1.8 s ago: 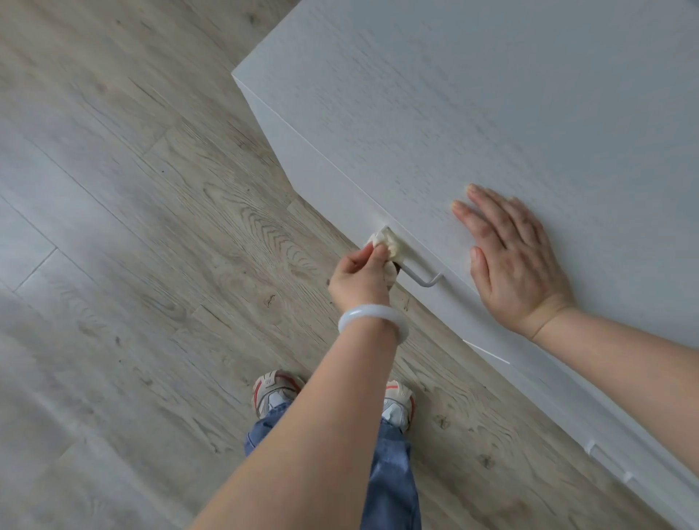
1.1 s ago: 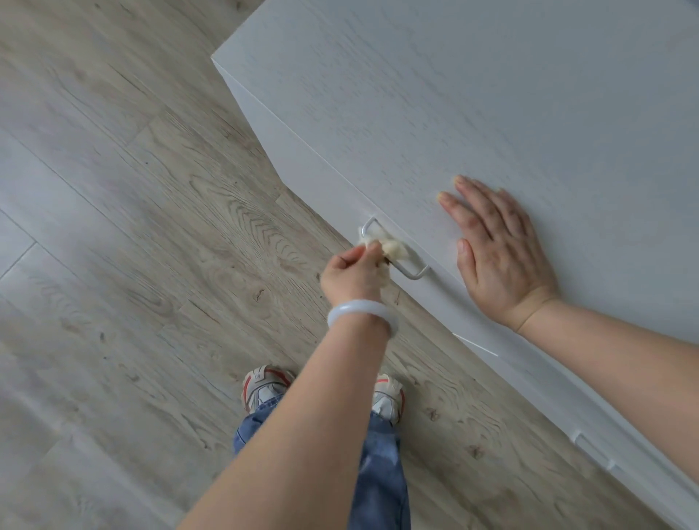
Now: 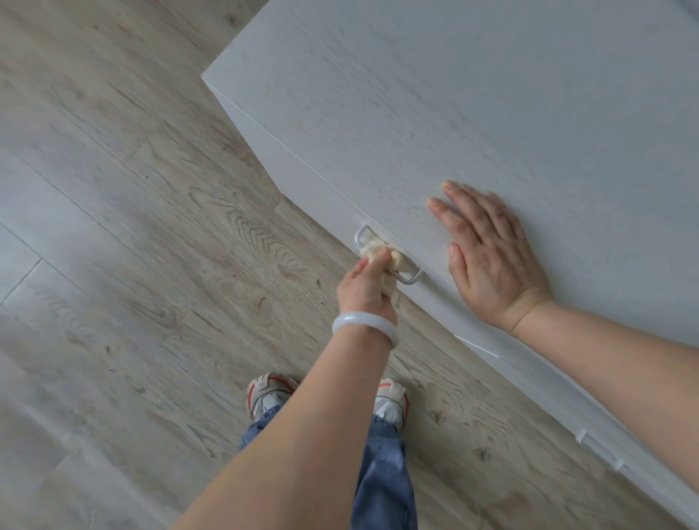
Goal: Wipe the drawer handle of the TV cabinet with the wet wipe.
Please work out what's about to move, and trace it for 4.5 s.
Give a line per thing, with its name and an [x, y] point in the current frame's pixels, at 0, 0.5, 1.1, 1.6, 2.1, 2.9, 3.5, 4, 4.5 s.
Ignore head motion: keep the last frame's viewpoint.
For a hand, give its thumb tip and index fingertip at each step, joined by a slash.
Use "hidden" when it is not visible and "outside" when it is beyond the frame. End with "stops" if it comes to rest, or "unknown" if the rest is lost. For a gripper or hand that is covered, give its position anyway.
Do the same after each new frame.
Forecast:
crumpled white wet wipe: [387, 261] [393, 267] [406, 280] [417, 285] [399, 278] [379, 257] [396, 268] [385, 262] [401, 271]
left hand: [396, 255]/[383, 258] [400, 264]/[379, 259] [416, 284]/[409, 282] [432, 282]/[418, 281] [409, 281]/[398, 278] [379, 252]/[379, 253] [398, 263]/[385, 265] [395, 263]/[380, 263] [409, 270]/[395, 269]

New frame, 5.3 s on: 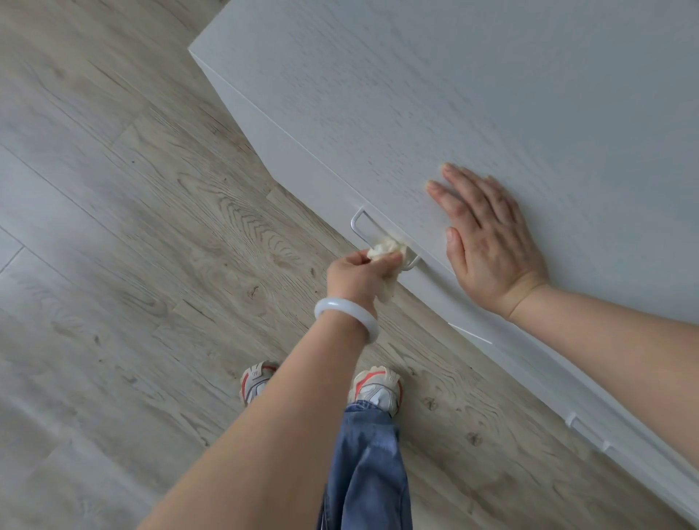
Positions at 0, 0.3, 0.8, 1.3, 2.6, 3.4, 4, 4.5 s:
crumpled white wet wipe: [387, 258] [357, 222] [355, 228] [357, 232] [404, 266] [347, 220] [358, 224] [394, 257]
left hand: [403, 261]/[389, 258] [373, 225]/[363, 225] [364, 237]/[364, 225] [361, 217]/[364, 226] [422, 270]/[420, 261] [344, 222]/[345, 218] [352, 218]/[353, 214] [396, 258]/[382, 258]

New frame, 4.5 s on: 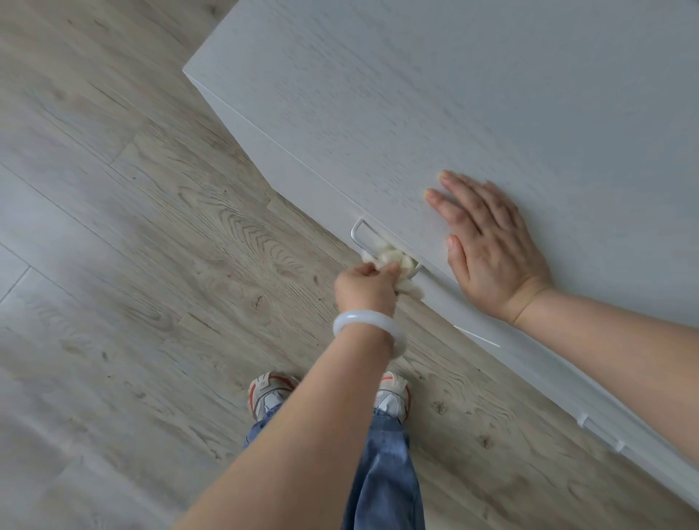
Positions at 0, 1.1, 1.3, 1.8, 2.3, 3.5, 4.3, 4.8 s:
crumpled white wet wipe: [395, 266] [403, 270] [363, 239] [362, 236] [397, 267] [401, 265] [396, 275] [436, 302]
left hand: [397, 267]/[383, 267] [410, 269]/[401, 258] [381, 245]/[366, 234] [382, 248]/[370, 231] [416, 277]/[404, 259] [420, 269]/[407, 267] [406, 293]/[405, 272] [439, 300]/[436, 280]
right hand: [455, 230]/[438, 186] [456, 230]/[439, 186] [454, 230]/[437, 186] [455, 230]/[438, 187] [455, 231]/[437, 186] [454, 233]/[438, 186] [454, 235]/[436, 194] [488, 326]/[485, 284]

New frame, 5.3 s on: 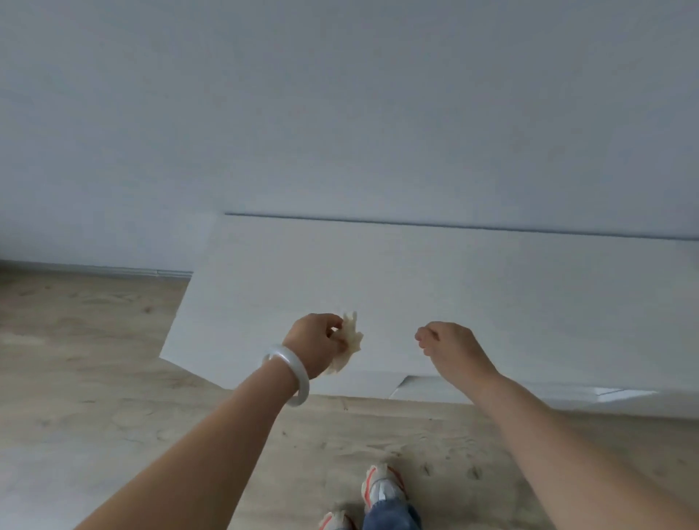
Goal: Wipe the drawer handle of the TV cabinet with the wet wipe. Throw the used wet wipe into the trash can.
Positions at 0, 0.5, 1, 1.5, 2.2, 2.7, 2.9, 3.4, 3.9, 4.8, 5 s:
crumpled white wet wipe: [346, 341] [581, 252] outside hidden hidden hidden hidden outside outside outside outside
left hand: [343, 337]/[348, 342] [582, 245]/[578, 262] outside unknown
right hand: [425, 330]/[428, 349] outside unknown

